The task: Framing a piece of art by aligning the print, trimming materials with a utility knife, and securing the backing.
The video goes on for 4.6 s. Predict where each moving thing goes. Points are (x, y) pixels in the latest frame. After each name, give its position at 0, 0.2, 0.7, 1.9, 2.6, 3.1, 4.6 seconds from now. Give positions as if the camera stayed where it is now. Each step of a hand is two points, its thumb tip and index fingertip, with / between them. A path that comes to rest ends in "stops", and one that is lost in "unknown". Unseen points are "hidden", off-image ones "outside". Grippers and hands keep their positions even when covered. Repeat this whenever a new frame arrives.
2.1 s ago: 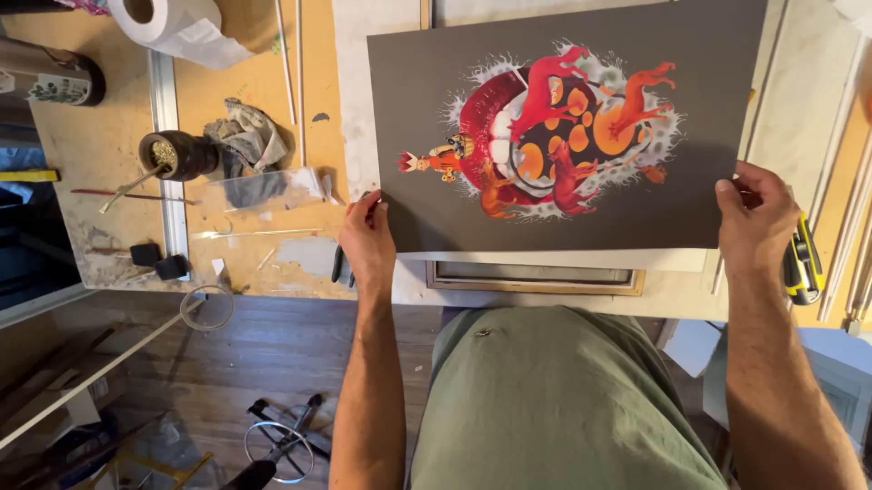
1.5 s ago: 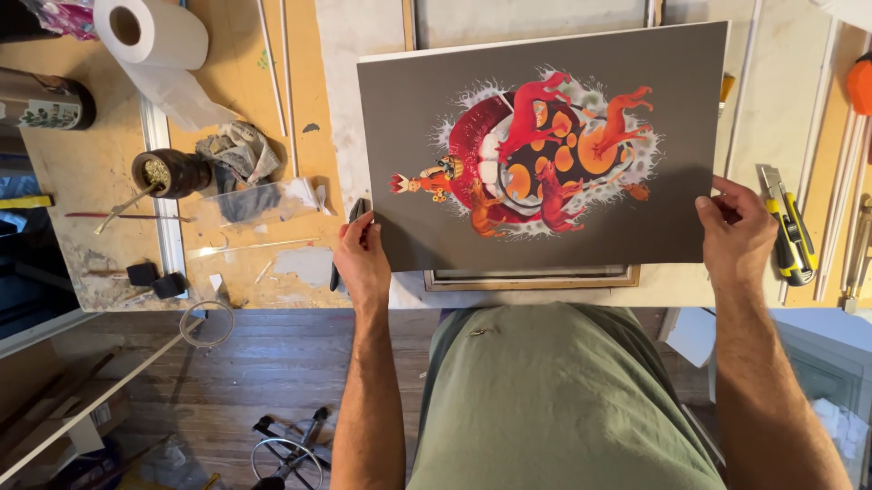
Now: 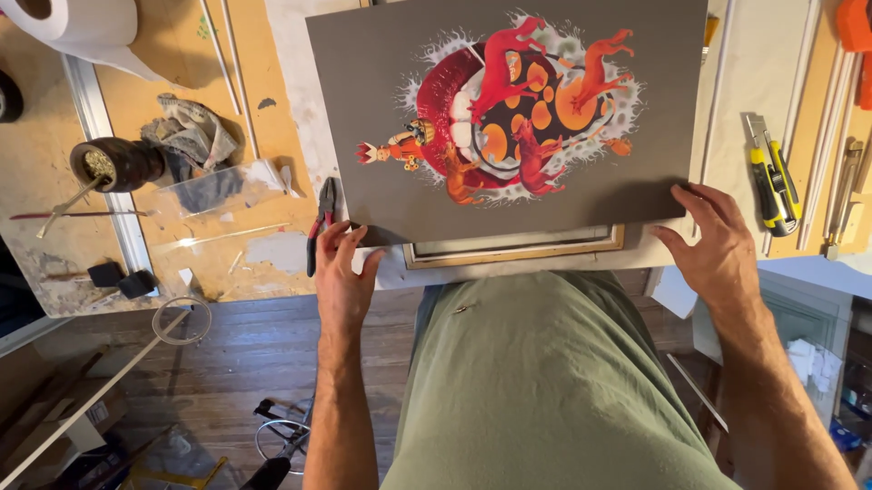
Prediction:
left hand: (380, 250)/(364, 229) (368, 251)/(362, 230) (358, 245)/(357, 231) stops
right hand: (656, 228)/(676, 189) (661, 224)/(674, 194) (661, 214)/(670, 200) (662, 215)/(667, 202) (664, 214)/(668, 202) (662, 215)/(667, 204) (669, 221)/(669, 209)

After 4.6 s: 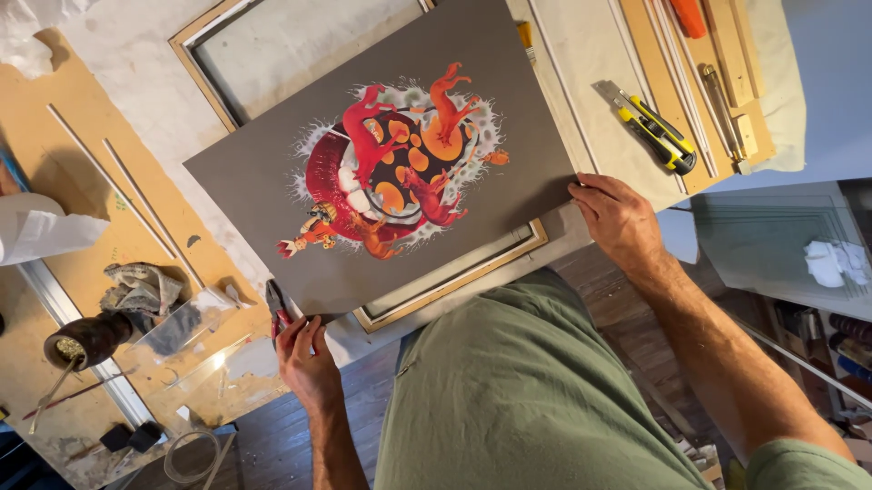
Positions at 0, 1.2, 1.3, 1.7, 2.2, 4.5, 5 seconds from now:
gray art print with red mouth illustration: (392, 161) (385, 168) (384, 169) (387, 168) (385, 167) (416, 158) (420, 160)
left hand: (318, 328)/(315, 318) (323, 325)/(308, 319) (325, 317)/(308, 318) (324, 313)/(310, 320) (324, 313)/(309, 317) (216, 158)/(208, 145) (219, 163)/(206, 150)

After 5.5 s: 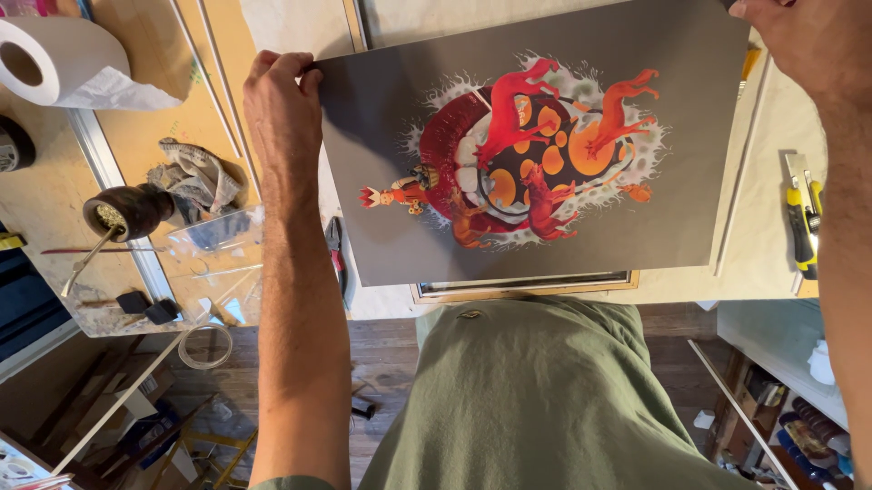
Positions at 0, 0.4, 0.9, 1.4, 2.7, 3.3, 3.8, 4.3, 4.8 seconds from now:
left hand: (315, 75)/(307, 55) (307, 67)/(298, 48) (306, 65)/(298, 46) (305, 65)/(300, 49) (317, 77)/(313, 58) (373, 127)/(319, 61) stops
right hand: (734, 2)/(787, 27) (722, 4)/outside (726, 0)/outside outside outside (727, 0)/outside outside (480, 174)/(478, 148) (494, 195)/(490, 168)

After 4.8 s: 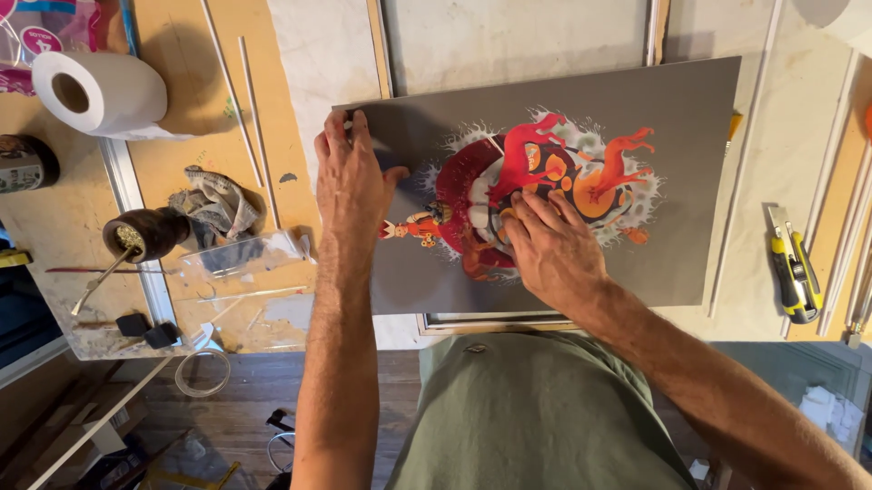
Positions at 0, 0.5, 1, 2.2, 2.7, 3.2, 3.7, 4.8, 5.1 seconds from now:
left hand: (401, 175)/(358, 116) (493, 242)/(507, 217) (496, 245)/(508, 223) (493, 242)/(510, 220) (492, 242)/(508, 222) (493, 248)/(508, 222) (378, 320)/(358, 298) (374, 317)/(366, 300) (365, 323)/(365, 302)
right hand: (508, 240)/(505, 215) (524, 231)/(509, 199) (549, 240)/(528, 195) (545, 211)/(599, 148) (551, 201)/(622, 131) (545, 204)/(597, 133) (683, 295)/(724, 266) (679, 305)/(698, 281) (680, 304)/(699, 281)

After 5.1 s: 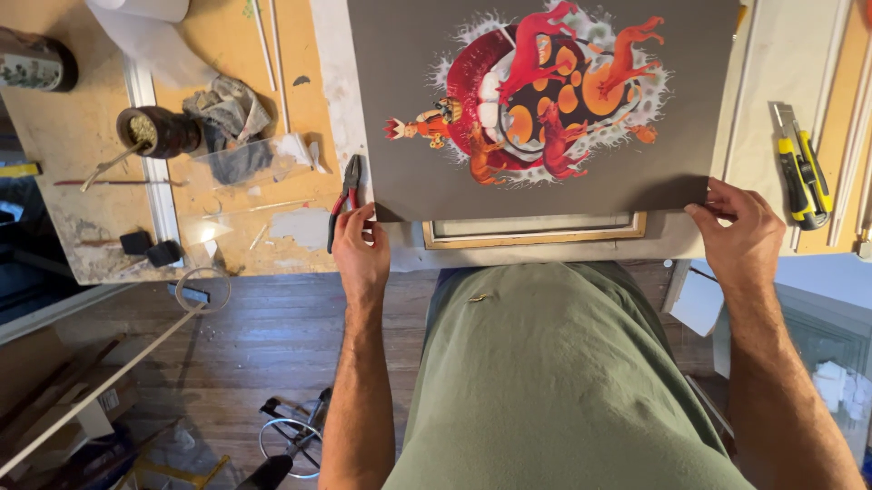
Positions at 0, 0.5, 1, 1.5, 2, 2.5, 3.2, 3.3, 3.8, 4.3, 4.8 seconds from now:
flat paintbrush with yellow bristles: (740, 19) (740, 19) (740, 19) (740, 19) (740, 19) (740, 19) (758, 42) (795, 22) (664, 7) outside outside
left hand: (371, 226)/(372, 205) (367, 202)/(367, 186) (369, 132)/(363, 119) (354, 135)/(356, 130) (365, 147)/(365, 133) (364, 146)/(363, 133) (364, 151)/(364, 141) stops
right hand: (692, 207)/(712, 181) (719, 193)/(733, 178) (728, 107)/(730, 97) (771, 125)/(782, 118) (731, 151)/(731, 147) (731, 132)/(743, 127) (741, 88)/(762, 83) (782, 62)/(804, 66) (654, 25)/(646, 18) outside outside

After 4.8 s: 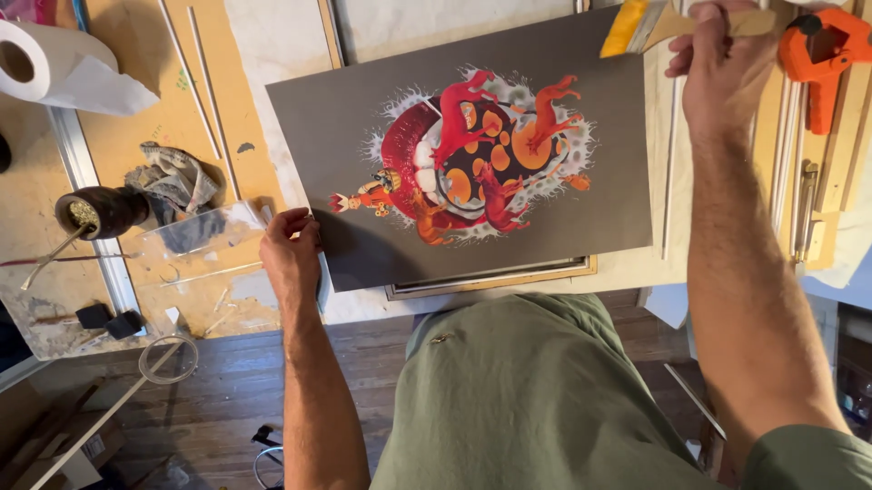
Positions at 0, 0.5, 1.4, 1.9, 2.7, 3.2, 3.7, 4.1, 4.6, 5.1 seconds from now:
gray art print with red mouth illustration: (469, 157) (465, 156) (470, 159) (461, 163) (473, 159) (465, 164) (460, 172) (466, 168) (470, 164) (473, 162)
flat paintbrush with yellow bristles: (661, 26) (659, 36) (654, 14) (633, 126) (499, 185) (398, 321) (686, 248) (657, 257) stops
right hand: (714, 8)/(699, 7) (712, 19)/(697, 22) outside (650, 135)/(633, 135) (515, 204)/(501, 190) (407, 321)/(396, 313) (688, 196)/(702, 222) (638, 184)/(649, 166) (638, 166)/(642, 157) (646, 164)/(655, 154)

